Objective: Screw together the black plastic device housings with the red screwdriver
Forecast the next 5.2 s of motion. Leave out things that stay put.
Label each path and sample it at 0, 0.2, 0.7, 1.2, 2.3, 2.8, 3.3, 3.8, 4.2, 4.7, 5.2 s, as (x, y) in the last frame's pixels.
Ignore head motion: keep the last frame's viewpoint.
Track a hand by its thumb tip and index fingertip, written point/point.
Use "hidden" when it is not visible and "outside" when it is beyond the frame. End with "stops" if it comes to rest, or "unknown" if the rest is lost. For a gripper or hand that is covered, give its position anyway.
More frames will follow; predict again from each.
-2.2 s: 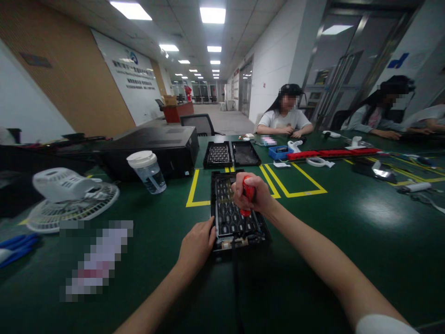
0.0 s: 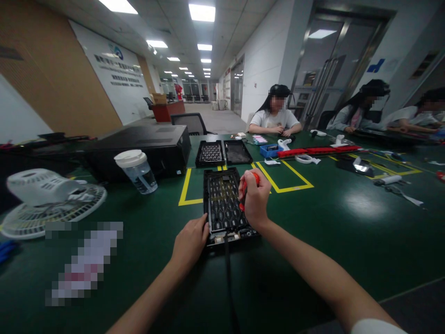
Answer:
right hand: (248, 171)/(244, 182) (245, 172)/(242, 182) (244, 173)/(236, 180) (241, 170)/(233, 178) (242, 184)/(241, 200) (243, 181)/(242, 195) (242, 178)/(240, 191) (242, 174)/(240, 186) (241, 173)/(239, 184) (241, 174)/(240, 184) (236, 172)/(233, 181)

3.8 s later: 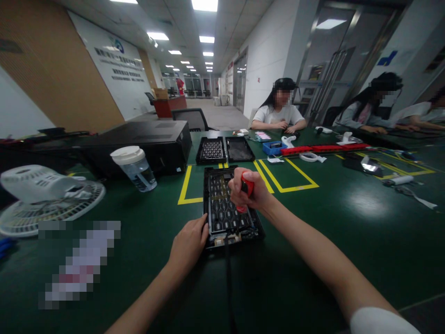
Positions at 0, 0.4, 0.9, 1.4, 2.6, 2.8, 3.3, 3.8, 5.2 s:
red and black screwdriver: (246, 193) (246, 193) (246, 194) (241, 196) (238, 195) (241, 195) (258, 187) (256, 189) (260, 188)
left hand: (208, 225)/(208, 215) (207, 225)/(208, 215) (207, 225)/(208, 215) (207, 225)/(208, 215) (211, 221)/(211, 213) (214, 220)/(213, 215) (218, 219)/(216, 216) (220, 214)/(219, 214) (219, 233)/(216, 230)
right hand: (244, 174)/(241, 188) (243, 174)/(240, 186) (243, 175)/(241, 185) (238, 173)/(234, 182) (233, 172)/(231, 183) (238, 171)/(236, 181) (262, 158)/(257, 169) (259, 161)/(254, 171) (279, 158)/(268, 172)

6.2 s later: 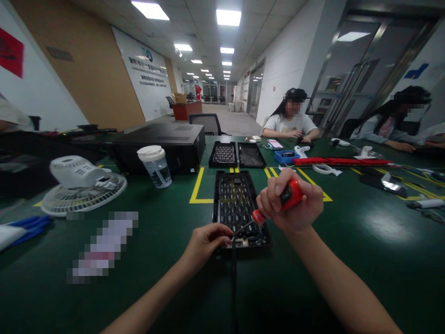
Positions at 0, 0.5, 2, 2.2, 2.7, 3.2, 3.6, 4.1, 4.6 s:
red and black screwdriver: (276, 203) (269, 200) (228, 193) (228, 194) (223, 199) (218, 201) stops
left hand: (228, 238)/(231, 235) (214, 221)/(217, 216) (212, 223)/(214, 212) stops
right hand: (301, 180)/(287, 194) (292, 174)/(279, 188) (230, 171)/(224, 182) (228, 173)/(223, 183) (220, 178)/(216, 188) (221, 181)/(207, 189) (221, 183)/(207, 189) (216, 186)/(211, 190) (209, 186)/(223, 187)

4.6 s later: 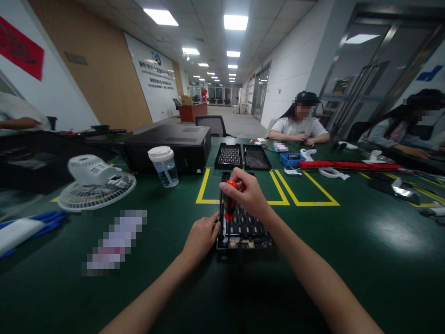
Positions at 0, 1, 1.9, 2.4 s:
right hand: (220, 187)/(233, 188) (221, 184)/(239, 191) (222, 183)/(233, 188) (238, 177)/(225, 185)

